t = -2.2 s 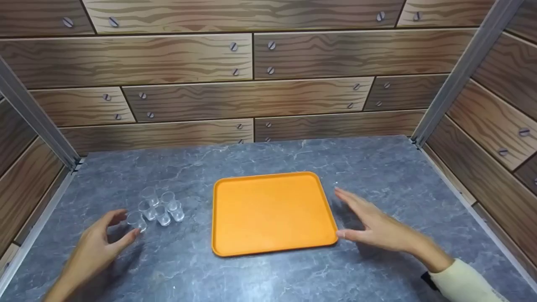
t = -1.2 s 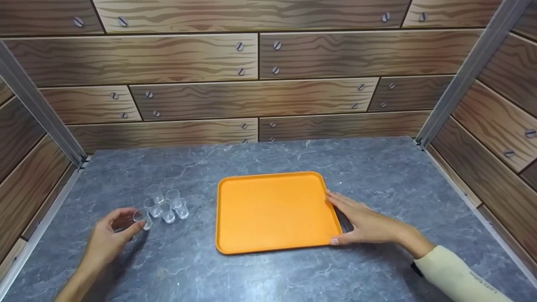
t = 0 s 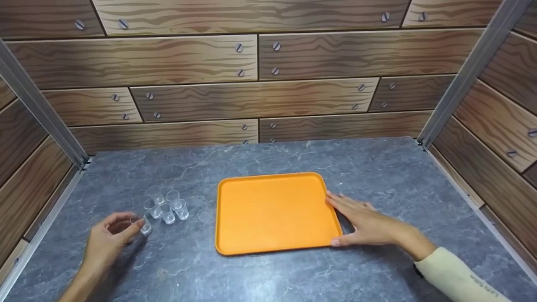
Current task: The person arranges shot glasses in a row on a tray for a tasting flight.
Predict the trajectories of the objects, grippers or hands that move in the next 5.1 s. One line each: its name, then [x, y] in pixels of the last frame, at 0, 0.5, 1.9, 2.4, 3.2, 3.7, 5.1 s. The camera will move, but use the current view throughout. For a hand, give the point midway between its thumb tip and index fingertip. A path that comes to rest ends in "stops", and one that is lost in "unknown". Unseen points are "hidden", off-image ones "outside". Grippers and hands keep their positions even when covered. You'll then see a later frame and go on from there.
clear shot glass: [142, 225] [136, 221] [202, 219] [236, 215] [274, 206] [292, 203] [319, 201]
left hand: [153, 222] [147, 218] [214, 214] [248, 213] [285, 204] [302, 203] [327, 202]

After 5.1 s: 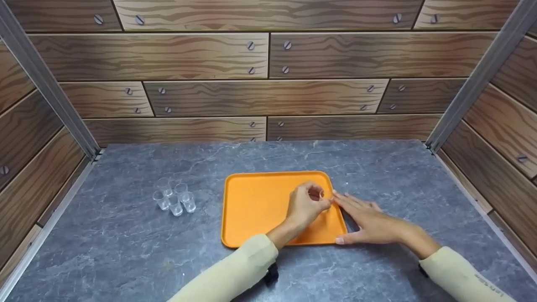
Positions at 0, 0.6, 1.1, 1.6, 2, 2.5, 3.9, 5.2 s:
left hand: [332, 201] [336, 201] [340, 202] [337, 200] [333, 198] [320, 194] [253, 191] [207, 203]

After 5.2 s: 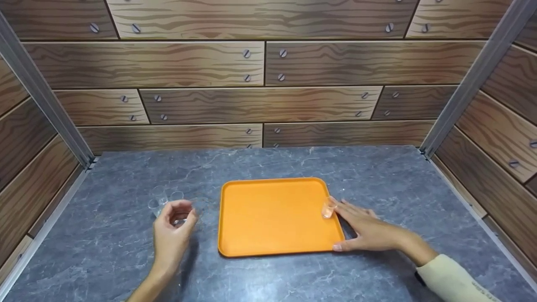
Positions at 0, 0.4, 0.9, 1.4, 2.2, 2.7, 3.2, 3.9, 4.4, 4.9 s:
clear shot glass: [171, 215] [171, 215] [171, 215] [171, 215] [171, 216] [169, 220] [165, 215] [177, 212] [195, 216] [217, 214]
left hand: [204, 211] [186, 213] [177, 213] [177, 213] [182, 214] [180, 216] [177, 211] [190, 211] [207, 213] [228, 212]

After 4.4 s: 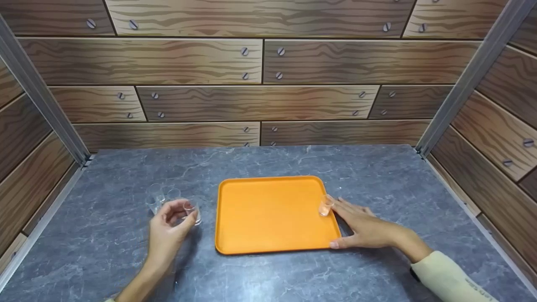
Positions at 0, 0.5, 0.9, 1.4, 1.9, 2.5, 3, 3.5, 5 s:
clear shot glass: [192, 213] [214, 211] [235, 208] [253, 207] [272, 207] [288, 205] [296, 207] [302, 205] [307, 206]
left hand: [204, 211] [225, 210] [245, 207] [263, 205] [281, 206] [298, 206] [306, 207] [310, 207] [314, 208]

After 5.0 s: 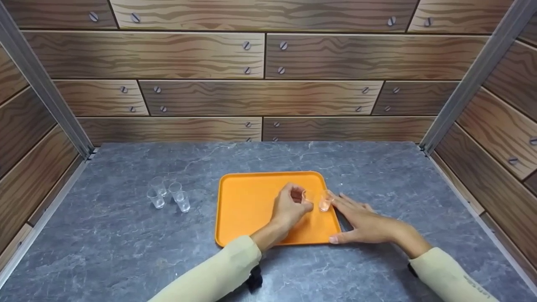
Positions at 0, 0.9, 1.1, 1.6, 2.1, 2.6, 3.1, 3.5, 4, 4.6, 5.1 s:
left hand: [314, 204] [301, 202] [298, 202] [286, 200] [271, 199] [253, 198] [233, 200] [215, 201] [197, 204] [192, 203] [195, 200]

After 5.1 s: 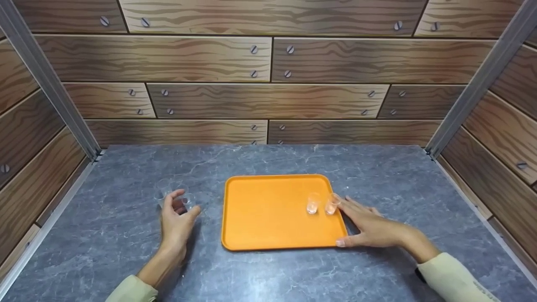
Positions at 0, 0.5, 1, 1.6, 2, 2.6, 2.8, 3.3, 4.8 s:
clear shot glass: [189, 204] [189, 204] [191, 208] [202, 212] [205, 211] [226, 206] [236, 204] [253, 204] [292, 204]
left hand: [202, 202] [202, 205] [203, 207] [215, 209] [218, 207] [238, 203] [246, 201] [265, 202] [302, 205]

